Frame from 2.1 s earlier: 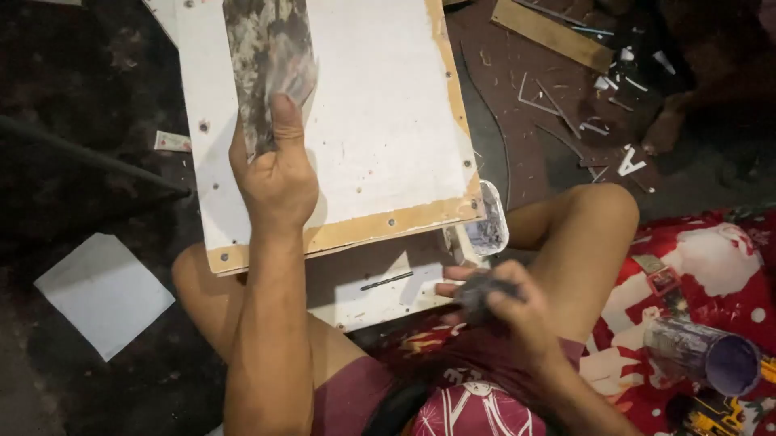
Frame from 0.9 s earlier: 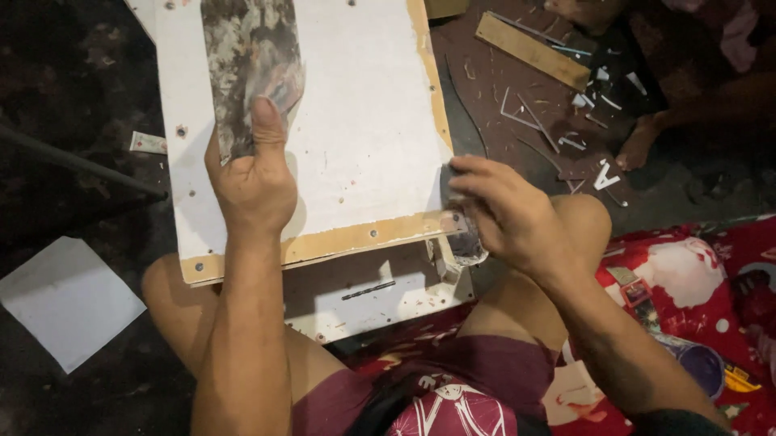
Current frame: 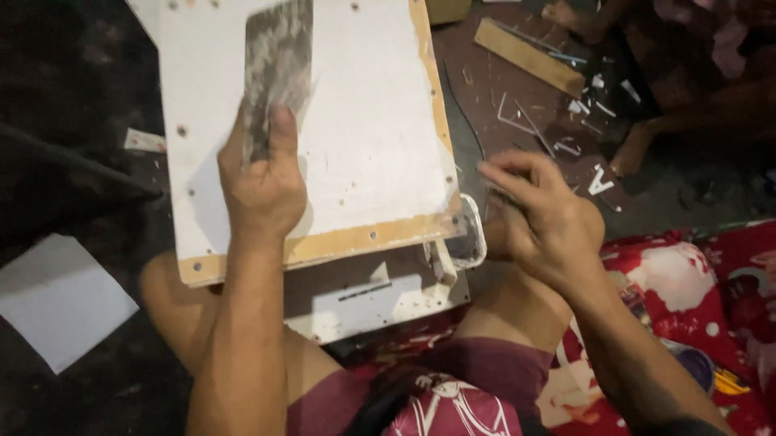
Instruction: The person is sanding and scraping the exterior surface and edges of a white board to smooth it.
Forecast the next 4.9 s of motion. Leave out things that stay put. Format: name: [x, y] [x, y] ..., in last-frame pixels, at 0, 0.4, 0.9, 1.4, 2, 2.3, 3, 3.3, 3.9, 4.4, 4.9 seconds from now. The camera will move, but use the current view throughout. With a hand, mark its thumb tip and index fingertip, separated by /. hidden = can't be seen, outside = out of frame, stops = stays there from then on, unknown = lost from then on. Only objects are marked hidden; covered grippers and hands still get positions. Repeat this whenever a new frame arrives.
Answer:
dark sandpaper piece: [497, 201] [460, 189] [471, 216] [456, 177] [434, 54] outside outside [441, 9] outside outside [354, 288]
stained square mixing plate: [278, 75] [275, 71] [278, 66] [299, 69] [274, 60] [279, 64] [278, 67] [277, 66] [283, 65] [197, 66] outside
left hand: [285, 107]/[281, 74] [283, 102]/[282, 72] [289, 101]/[288, 74] [302, 108]/[308, 87] [279, 101]/[281, 74] [282, 102]/[284, 65] [281, 101]/[282, 66] [277, 99]/[282, 64] [285, 99]/[285, 61] [219, 119]/[208, 77] outside
right hand: [494, 202]/[479, 172] [487, 208]/[455, 181] [478, 232]/[471, 202] [447, 184]/[462, 143] outside [437, 17]/outside outside [463, 3]/outside outside outside [333, 317]/[357, 297]

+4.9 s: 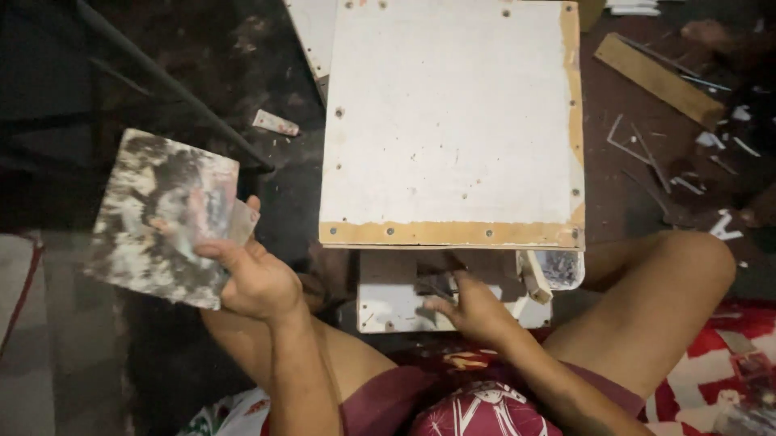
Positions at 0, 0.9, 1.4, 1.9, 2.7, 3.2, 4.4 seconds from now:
dark sandpaper piece: [436, 283] hidden hidden hidden hidden [389, 263] [389, 263]
stained square mixing plate: [164, 218] [263, 195] [267, 200] [272, 204] [253, 226] [73, 298] [626, 293]
gray metal scraper blade: [241, 224] [317, 197] [319, 201] [321, 206] hidden hidden [393, 313]
left hand: [204, 244]/[191, 206] [313, 220]/[285, 203] unknown
right hand: [424, 304]/[443, 291] outside [351, 187]/[312, 171] [416, 10]/outside [382, 205]/[366, 157] unknown

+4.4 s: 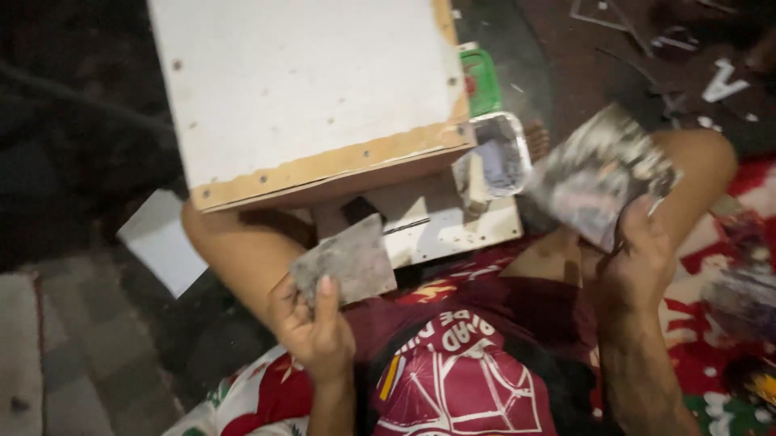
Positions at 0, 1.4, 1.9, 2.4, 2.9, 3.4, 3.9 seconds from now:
stained square mixing plate: [603, 177] [369, 269] [537, 305] [597, 83] [529, 104] [528, 101] [529, 107]
gray metal scraper blade: [346, 262] [373, 301] [500, 245] hidden hidden hidden hidden
flat wooden mixing stick: [475, 188] [475, 188] [475, 188] [479, 171] [487, 160] [473, 153] hidden
left hand: [325, 287]/[308, 268] [340, 291]/[339, 295] [469, 295]/[489, 274] [486, 228]/[478, 185] [483, 195]/[474, 176] [484, 186]/[469, 173] [485, 198]/[472, 194]
right hand: [643, 195]/[620, 169] [417, 298]/[429, 217] [562, 281]/[536, 263] [627, 172]/[620, 152] [524, 127]/[521, 141] [524, 135]/[517, 150] [526, 132]/[515, 143]

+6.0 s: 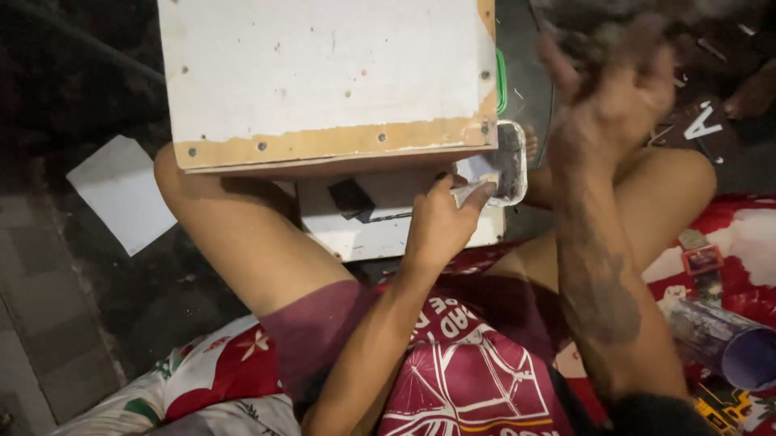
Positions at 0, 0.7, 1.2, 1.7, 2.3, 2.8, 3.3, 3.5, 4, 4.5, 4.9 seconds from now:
stained square mixing plate: [612, 22] hidden hidden hidden [516, 8] [607, 30] [533, 83] [507, 90] [478, 100] [452, 109] [457, 116]
gray metal scraper blade: hidden hidden hidden hidden hidden hidden [456, 53] [438, 43] [396, 64] [391, 53] [402, 52]
flat wooden mixing stick: [475, 191] [472, 183] [470, 187] [462, 187] [442, 205] [381, 252] [416, 160] [394, 162] [378, 180] [367, 174] [363, 174]
left hand: [484, 190]/[459, 186] [460, 186]/[453, 192] [467, 197]/[462, 195] [441, 190]/[443, 195] [407, 223]/[415, 217] [319, 320]/[316, 274] [369, 250]/[352, 197] [358, 254]/[332, 206] [346, 273]/[336, 218] [350, 256]/[333, 210] [345, 251]/[328, 205]
right hand: [650, 41]/[620, 29] outside outside outside outside [657, 72]/[615, 55] [573, 124]/[527, 146] [541, 134]/[509, 190] [505, 161]/[482, 219] [477, 171]/[464, 233] [477, 178]/[459, 237]

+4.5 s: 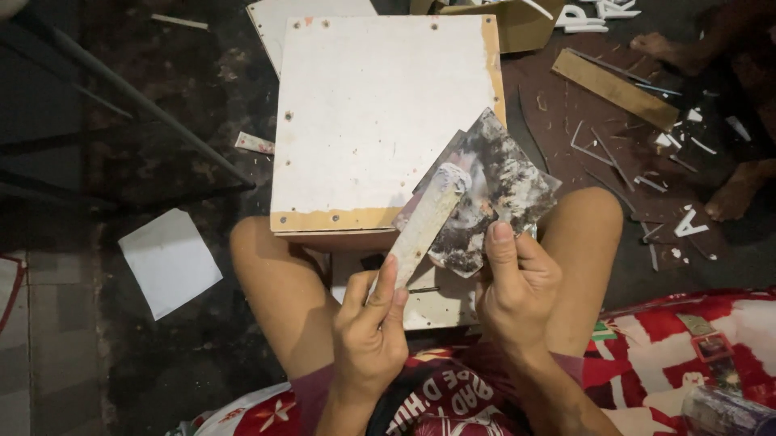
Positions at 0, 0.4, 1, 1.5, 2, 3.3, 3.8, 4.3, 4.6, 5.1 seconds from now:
stained square mixing plate: [483, 191] [485, 196] [490, 199] [487, 201] [486, 220] [503, 224] [549, 194] [513, 220] [512, 220] [526, 214]
gray metal scraper blade: [444, 157] [449, 157] [467, 152] [452, 156] [449, 167] [559, 157] [624, 134] [564, 155] [575, 151] [594, 149]
flat wooden mixing stick: [420, 233] [416, 233] [406, 230] [401, 244] [386, 252] [405, 279] [389, 279] [410, 265] [412, 272] [418, 284]
left hand: [401, 295]/[397, 256] [396, 292]/[393, 253] [391, 288]/[389, 251] [388, 300]/[383, 256] [374, 311]/[372, 260] [390, 337]/[391, 285] [375, 335]/[365, 283] [405, 321]/[385, 273] [411, 330]/[396, 281] [408, 343]/[400, 292]
right hand: [500, 231]/[492, 275] [499, 237]/[488, 279] [505, 240]/[495, 282] [500, 239]/[486, 226] [527, 221]/[502, 214] [542, 234]/[524, 211] [587, 210]/[580, 180] [558, 231]/[533, 214] [558, 230]/[534, 205] [573, 230]/[548, 204]

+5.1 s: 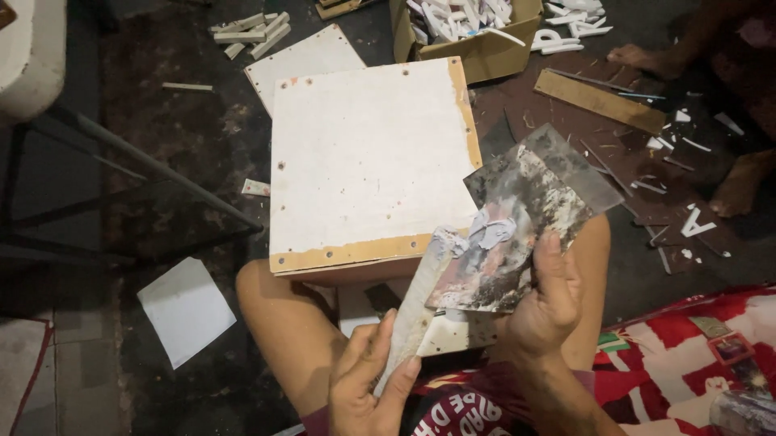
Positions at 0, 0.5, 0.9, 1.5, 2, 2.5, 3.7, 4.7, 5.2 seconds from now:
stained square mixing plate: [507, 233] [513, 231] [522, 217] [520, 226] [520, 223] [561, 201] [517, 226] [516, 223] [528, 217]
gray metal scraper blade: [560, 167] [571, 164] [572, 157] [581, 167] [585, 162] [646, 151] [585, 162] [574, 160] [561, 162]
flat wooden mixing stick: [415, 309] [406, 313] [422, 318] [409, 297] [419, 303] [393, 302] [425, 296] [431, 300] [411, 307]
left hand: [410, 368]/[397, 319] [391, 369]/[383, 318] [406, 366]/[398, 320] [405, 353]/[387, 313] [407, 363]/[399, 331] [387, 362]/[378, 329] [405, 362]/[399, 322] [421, 369]/[412, 333] [399, 366]/[387, 333]
right hand: [552, 245]/[526, 221] [557, 243]/[538, 218] [565, 230]/[545, 195] [567, 241]/[546, 207] [565, 238]/[542, 216] [604, 219]/[585, 170] [566, 239]/[545, 213] [562, 233]/[541, 199] [561, 223]/[531, 189]

